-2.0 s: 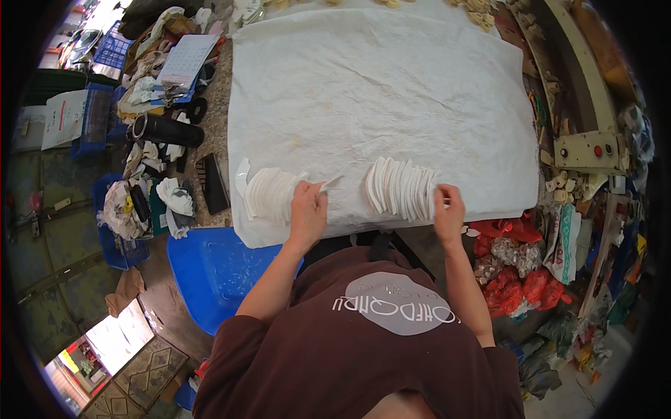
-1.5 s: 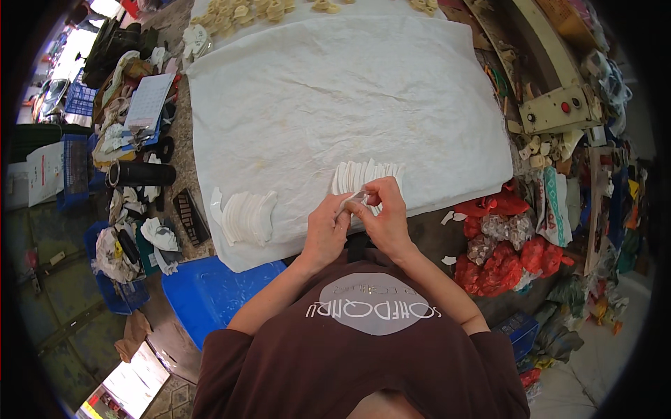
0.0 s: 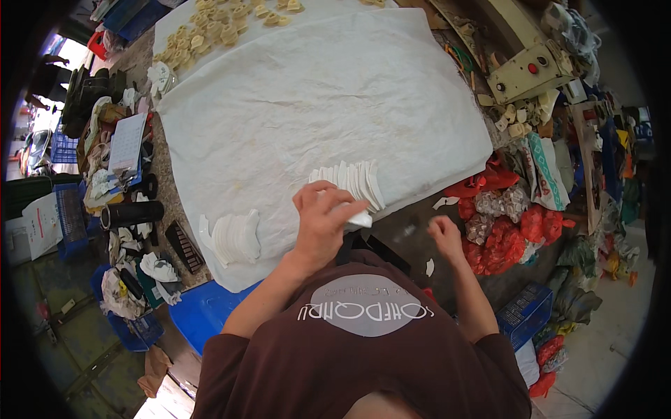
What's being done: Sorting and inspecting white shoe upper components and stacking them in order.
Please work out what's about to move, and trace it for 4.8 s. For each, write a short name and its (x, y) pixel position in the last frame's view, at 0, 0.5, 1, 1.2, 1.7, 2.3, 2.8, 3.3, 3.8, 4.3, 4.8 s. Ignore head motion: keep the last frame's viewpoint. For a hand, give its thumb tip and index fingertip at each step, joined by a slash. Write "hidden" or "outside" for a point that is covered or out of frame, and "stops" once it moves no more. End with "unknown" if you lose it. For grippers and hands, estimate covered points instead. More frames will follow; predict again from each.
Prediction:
white curved shoe upper piece: (354, 217) (343, 202) (335, 203) (339, 206) (344, 201) (333, 229) (294, 197) (355, 207) (379, 183) stops
left hand: (341, 210)/(354, 192) (316, 198)/(318, 180) (330, 206)/(330, 182) (332, 210)/(335, 182) (337, 213)/(342, 188) (326, 201)/(331, 215) (278, 185)/(289, 196) (342, 194)/(351, 197) (256, 238)/(244, 222) (258, 232)/(251, 224) (262, 226)/(260, 226)
right hand: (430, 226)/(430, 223) (365, 214)/(362, 216) (341, 200)/(340, 199) (344, 201)/(343, 202) (345, 202)/(347, 208) (342, 221)/(343, 218) (414, 254)/(412, 248) (363, 212)/(364, 209) (384, 188)/(390, 181) (392, 182)/(396, 171) (370, 198)/(371, 192)

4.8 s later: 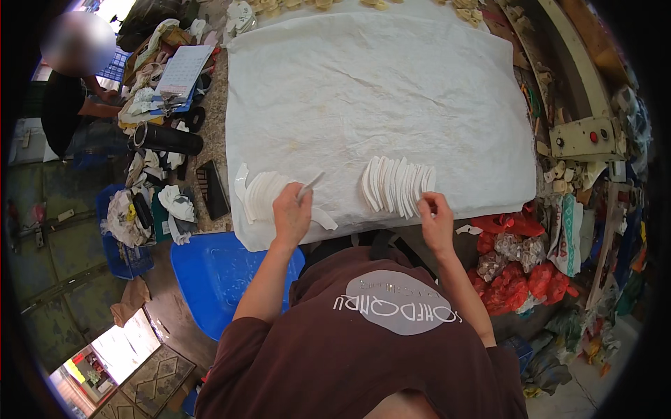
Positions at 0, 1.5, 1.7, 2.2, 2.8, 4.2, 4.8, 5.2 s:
white curved shoe upper piece: (309, 184) (423, 212) (420, 211) (414, 210) (407, 209) (370, 184) (412, 199) (426, 191)
left hand: (307, 193)/(305, 192) (403, 222)/(427, 200) (397, 221)/(424, 199) (406, 220)/(419, 202) (404, 209)/(404, 210) (355, 154)/(370, 158) (387, 185)/(396, 184) (307, 217)/(318, 205)
right hand: (422, 201)/(424, 196) (426, 214)/(419, 216) (421, 214)/(414, 220) (417, 213)/(414, 220) (406, 217)/(404, 218) (427, 259)/(425, 253) (422, 212)/(420, 209) (432, 199)/(434, 195)

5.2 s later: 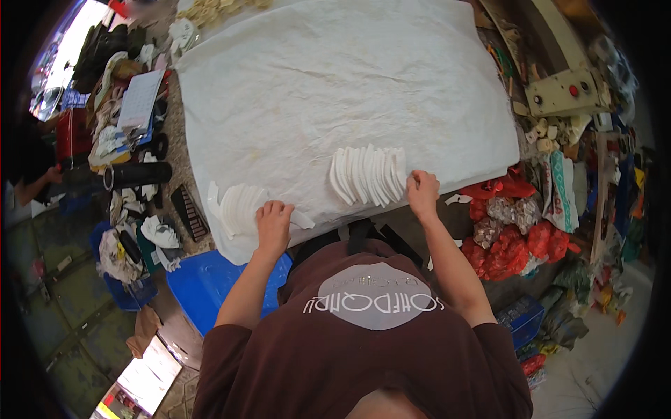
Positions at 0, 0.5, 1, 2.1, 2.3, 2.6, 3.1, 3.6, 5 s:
white curved shoe upper piece: (296, 216) (331, 187) (359, 201) (374, 213) (351, 200) (354, 203) (362, 204) (348, 222) (407, 170)
left hand: (284, 222)/(293, 208) (330, 201)/(333, 192) (354, 211)/(363, 185) (356, 196)/(357, 163) (332, 184)/(339, 164) (347, 199)/(351, 170) (355, 207)/(363, 178) (340, 187)/(356, 193) (265, 214)/(253, 197)
right hand: (409, 180)/(411, 175) (368, 193)/(367, 191) (359, 200)/(362, 201) (381, 206)/(380, 204) (375, 208)/(373, 206) (363, 198)/(363, 193) (363, 201)/(364, 204) (358, 215)/(361, 213) (418, 179)/(421, 176)

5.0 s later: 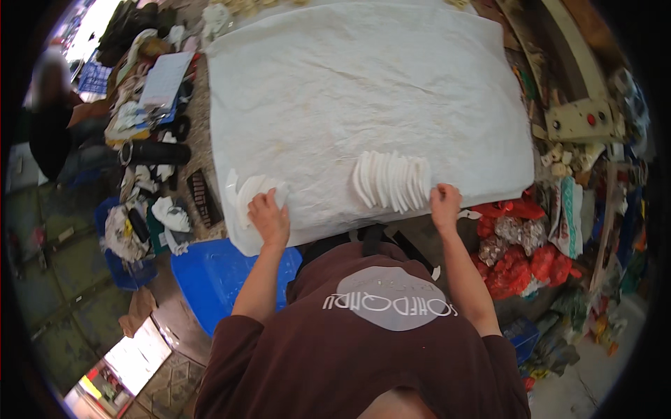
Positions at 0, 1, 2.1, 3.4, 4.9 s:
white curved shoe upper piece: hidden (326, 213) (392, 190) (392, 221) (391, 204)
left hand: (282, 207)/(273, 189) (321, 192)/(319, 190) (388, 201)/(396, 180) (390, 201)/(394, 197) (378, 185)/(388, 189)
right hand: (436, 190)/(438, 187) (406, 196)/(406, 187) (425, 209)/(423, 204) (398, 210)/(399, 213) (405, 207)/(406, 205)

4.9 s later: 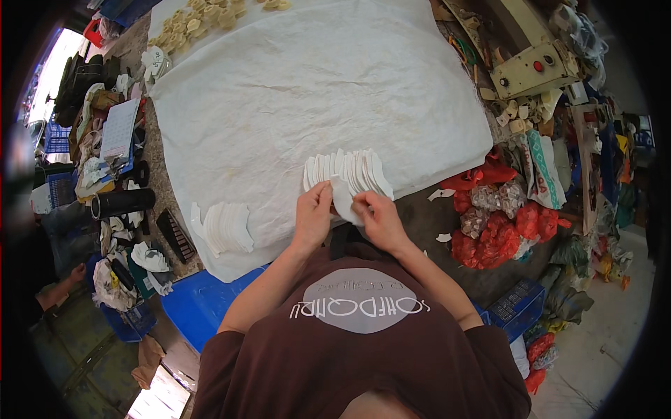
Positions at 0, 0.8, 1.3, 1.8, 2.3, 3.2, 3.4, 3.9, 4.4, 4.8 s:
white curved shoe upper piece: (344, 202) (377, 170) stops
white curved shoe upper piece: hidden (229, 218) (260, 205) (331, 201) (331, 192) (338, 195) (337, 200) (341, 199) (330, 224) (325, 212)
left hand: (326, 186)/(339, 188) (242, 228)/(232, 216) (277, 211)/(273, 205) (318, 217)/(327, 199) (330, 206)/(332, 181) (332, 212)/(340, 177) (335, 211)/(336, 177) (337, 211)/(339, 176) (328, 198)/(345, 193) (321, 191)/(338, 201)
right hand: (360, 202)/(360, 199) (398, 171)/(400, 165) (356, 180)/(356, 172) (343, 198)/(336, 194) (348, 200)/(348, 195) (341, 202)/(341, 209) (339, 203)/(340, 211) (342, 203)/(345, 209) (340, 212)/(341, 210) (343, 209)/(341, 198)

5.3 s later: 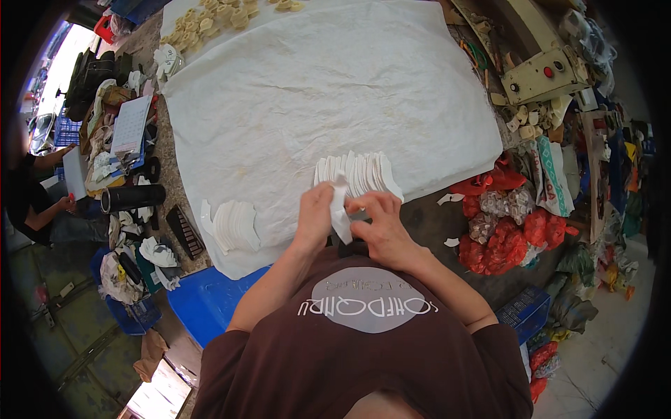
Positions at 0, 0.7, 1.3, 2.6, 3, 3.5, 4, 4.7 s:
white curved shoe upper piece: (340, 209) (359, 200) (396, 182) (391, 176) stops
white curved shoe upper piece: hidden hidden hidden (241, 213) (291, 197) (338, 206) (324, 191) (343, 211)
left hand: (333, 190)/(348, 193) (358, 200)/(364, 191) (279, 213)/(273, 199) (246, 220)/(240, 214) (290, 208)/(289, 196) (329, 219)/(332, 187) (311, 204)/(296, 175) (341, 194)/(353, 186)
right hand: (365, 234)/(363, 232) (423, 214)/(425, 207) (399, 164)/(400, 162) (369, 188)/(368, 181) (346, 199)/(343, 196) (338, 204)/(339, 210) (353, 189)/(354, 186) (408, 239)/(412, 238)

